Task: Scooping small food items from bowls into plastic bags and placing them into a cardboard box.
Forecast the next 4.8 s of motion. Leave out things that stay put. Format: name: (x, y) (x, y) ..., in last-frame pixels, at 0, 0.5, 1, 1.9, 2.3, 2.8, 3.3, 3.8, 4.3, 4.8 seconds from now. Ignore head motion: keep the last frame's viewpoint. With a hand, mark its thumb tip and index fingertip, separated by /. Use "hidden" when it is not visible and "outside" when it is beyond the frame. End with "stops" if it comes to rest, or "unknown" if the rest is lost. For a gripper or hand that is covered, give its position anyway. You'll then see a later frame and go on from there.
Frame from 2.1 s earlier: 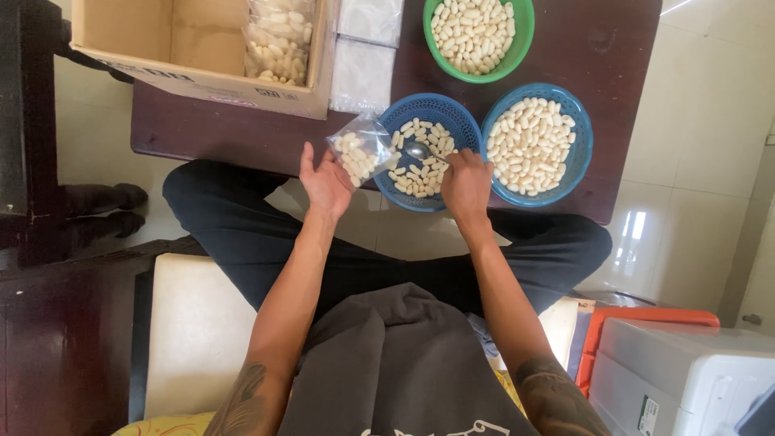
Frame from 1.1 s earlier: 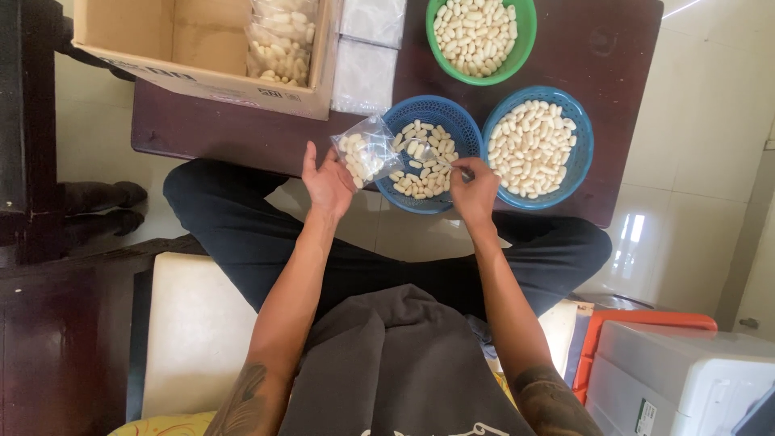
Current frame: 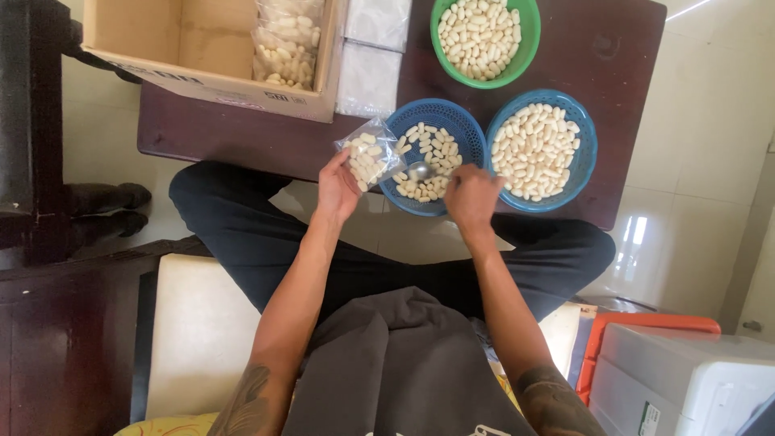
metal spoon: (434, 174) (429, 177) (446, 158) (460, 151) (427, 175) (445, 155) (442, 131) (424, 174) (432, 172) (440, 158)
left hand: (351, 145)/(357, 144) (341, 145)/(360, 141) (340, 145)/(359, 139) (313, 147)/(346, 138) (306, 148)/(346, 136) (309, 147)/(349, 135) (310, 146)/(349, 134) (318, 145)/(354, 136) (315, 146)/(352, 133) (354, 148)/(359, 137)
right hand: (459, 180)/(452, 179) (449, 182)/(445, 179) (470, 170)/(466, 166) (481, 164)/(473, 161) (445, 180)/(438, 178) (472, 168)/(464, 163) (468, 149)/(457, 148) (439, 178)/(431, 177) (451, 176)/(444, 174) (463, 168)/(459, 164)

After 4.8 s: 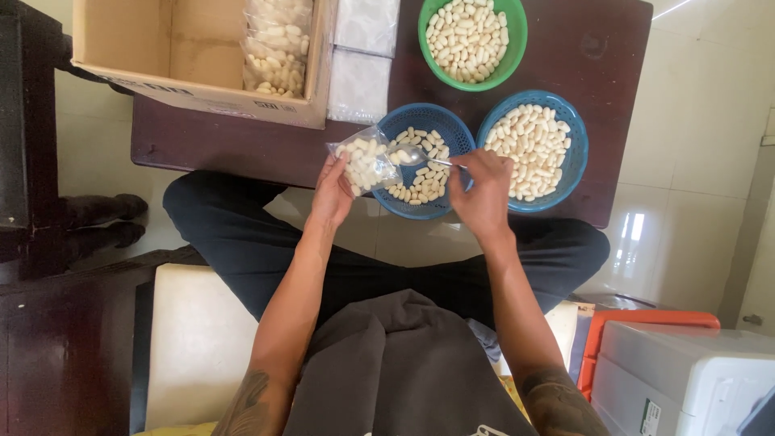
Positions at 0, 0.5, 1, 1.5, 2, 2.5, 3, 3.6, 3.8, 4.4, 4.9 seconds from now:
metal spoon: (431, 160) (442, 154) (417, 183) (418, 179) (416, 183) (434, 161) (445, 147) (414, 179) (416, 181) (424, 158) (426, 139)
left hand: (346, 153)/(351, 141) (341, 150)/(343, 140) (343, 150)/(353, 145) (333, 148)/(352, 143) (318, 151)/(345, 142) (334, 150)/(352, 142) (342, 150)/(349, 142) (340, 152)/(347, 146) (338, 150)/(349, 144) (343, 152)/(359, 147) (344, 151)/(359, 147)
right hand: (454, 169)/(450, 165) (465, 163)/(460, 160) (436, 187)/(431, 185) (437, 184)/(434, 184) (433, 185)/(430, 185) (456, 171)/(453, 169) (463, 161)/(460, 160) (428, 183)/(425, 182) (431, 186)/(428, 184) (446, 169)/(442, 167) (452, 158)/(444, 157)

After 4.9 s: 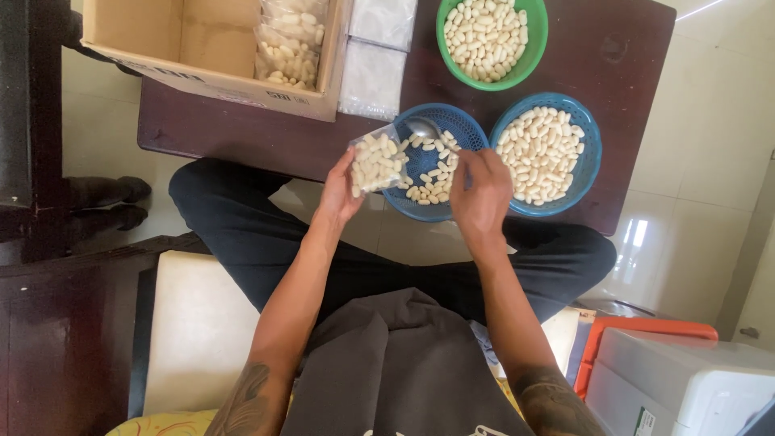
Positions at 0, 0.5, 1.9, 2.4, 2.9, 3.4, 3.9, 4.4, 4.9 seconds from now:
metal spoon: (440, 138) (423, 171) (462, 144) (431, 182) (427, 188) (434, 185) (446, 165) (448, 155) (431, 161)
left hand: (354, 146)/(369, 142) (356, 145)/(367, 143) (359, 149)/(365, 139) (356, 149)/(364, 138) (356, 148)/(362, 137) (354, 148)/(359, 139) (357, 149)/(360, 139) (356, 148)/(358, 135) (350, 161)/(357, 137)
right hand: (465, 159)/(457, 157) (440, 180)/(436, 176) (483, 165)/(479, 162) (446, 187)/(444, 187) (443, 189)/(441, 188) (451, 188)/(447, 186) (470, 175)/(467, 171) (475, 167)/(470, 165) (392, 194)/(406, 163)

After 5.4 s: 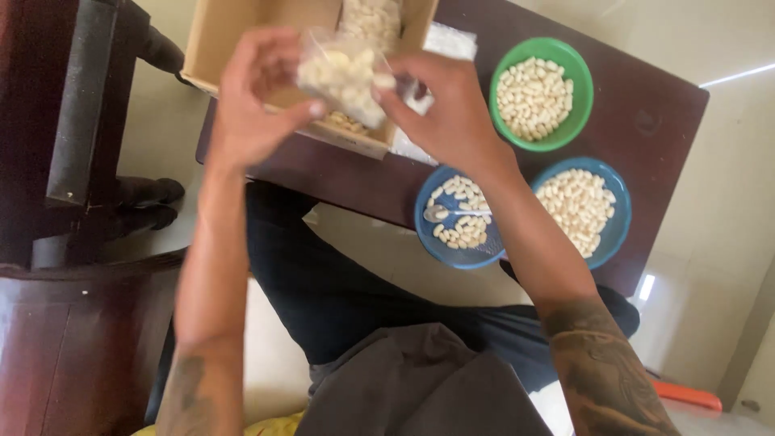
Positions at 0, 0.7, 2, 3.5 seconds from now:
clear plastic bag of white food pieces: (345, 78) (358, 57) (357, 89) (354, 88)
left hand: (325, 103)/(295, 34) (311, 92)/(312, 95) (333, 93)/(328, 108) (334, 102)/(338, 109)
right hand: (375, 89)/(373, 69) (378, 66)/(378, 50) (368, 128)/(370, 131) (356, 139)/(367, 137)

